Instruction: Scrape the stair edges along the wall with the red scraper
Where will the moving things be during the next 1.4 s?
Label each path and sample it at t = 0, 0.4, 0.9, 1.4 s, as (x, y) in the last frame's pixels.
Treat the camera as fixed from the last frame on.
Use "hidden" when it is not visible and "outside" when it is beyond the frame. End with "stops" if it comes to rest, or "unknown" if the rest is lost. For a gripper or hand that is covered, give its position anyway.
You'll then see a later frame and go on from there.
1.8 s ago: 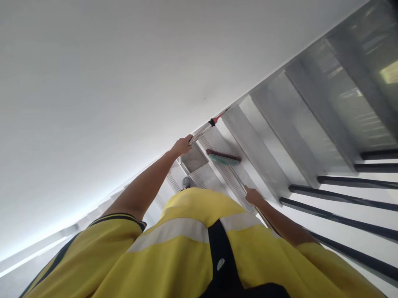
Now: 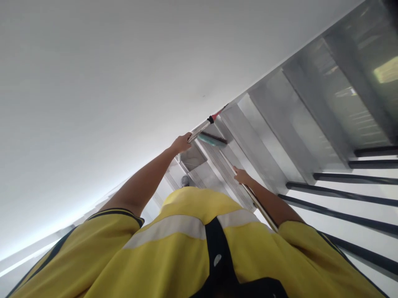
teal-headed broom: hidden (203, 147) (219, 134) (218, 138)

